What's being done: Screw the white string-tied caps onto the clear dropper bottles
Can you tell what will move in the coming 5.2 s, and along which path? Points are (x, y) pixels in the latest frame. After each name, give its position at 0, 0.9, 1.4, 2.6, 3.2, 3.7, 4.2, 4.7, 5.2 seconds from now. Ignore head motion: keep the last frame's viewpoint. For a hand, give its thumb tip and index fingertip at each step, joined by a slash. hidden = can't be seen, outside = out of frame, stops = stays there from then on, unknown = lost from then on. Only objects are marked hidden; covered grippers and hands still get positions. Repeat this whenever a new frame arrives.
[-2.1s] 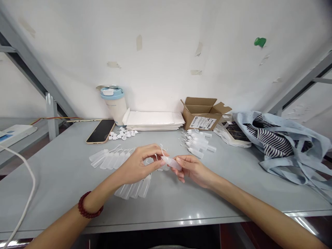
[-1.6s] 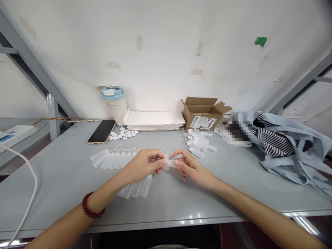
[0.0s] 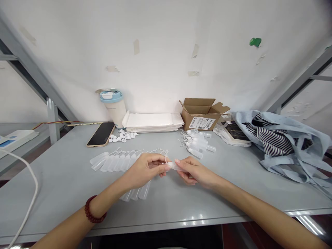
clear dropper bottle: (175, 166) (176, 169) (176, 166) (174, 164) (196, 136) stops
small white cap: (169, 165) (168, 167) (168, 165) (168, 164) (189, 132) hidden hidden hidden hidden
clear dropper bottle: hidden hidden hidden hidden (167, 164) (167, 164) (170, 166) (175, 161) (177, 159)
small white cap: hidden hidden hidden hidden hidden hidden hidden (133, 142) (147, 143)
left hand: (171, 167)/(172, 170) (170, 165)/(170, 172) (170, 165)/(170, 169) (170, 167)/(167, 170) (128, 138)/(132, 138) (131, 140)/(136, 140) (132, 142)/(136, 143) (134, 141)/(136, 142) (148, 143)/(147, 144)
right hand: (174, 159)/(187, 178) (172, 174)/(179, 178) (172, 168)/(180, 177) (175, 161)/(182, 172) (194, 136)/(193, 130) (173, 164)/(166, 163) (172, 165)/(167, 166) (175, 163)/(175, 163) (175, 163)/(172, 155)

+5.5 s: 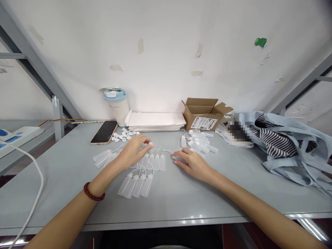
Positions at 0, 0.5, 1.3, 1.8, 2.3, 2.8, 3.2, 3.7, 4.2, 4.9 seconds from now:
small white cap: (150, 144) (167, 158) (170, 159) (170, 159) (171, 160) (172, 161) (171, 161) (171, 161) stops
left hand: (153, 144)/(151, 145) (169, 158)/(171, 159) (173, 161)/(174, 168) (175, 160)/(172, 161) (175, 163)/(171, 163) (175, 163)/(174, 165) (175, 161)/(173, 171) (173, 163)/(171, 168) (173, 158)/(166, 172) (171, 159)/(170, 165)

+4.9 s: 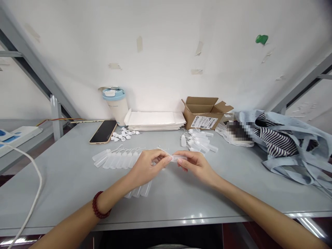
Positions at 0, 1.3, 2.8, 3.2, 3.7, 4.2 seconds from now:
clear dropper bottle: hidden (163, 162) (172, 158) (174, 158) (180, 150) (177, 158)
small white cap: hidden hidden (142, 140) (146, 141) (165, 159) (169, 157)
left hand: (171, 158)/(170, 165) (134, 139)/(134, 140) (143, 140)/(143, 142) (147, 141)/(147, 141) (167, 160)/(166, 161) (171, 158)/(173, 159)
right hand: (177, 159)/(172, 159) (168, 176)/(161, 168) (173, 161)/(168, 153) (175, 161)/(169, 155) (179, 151)/(175, 148) (177, 156)/(173, 160)

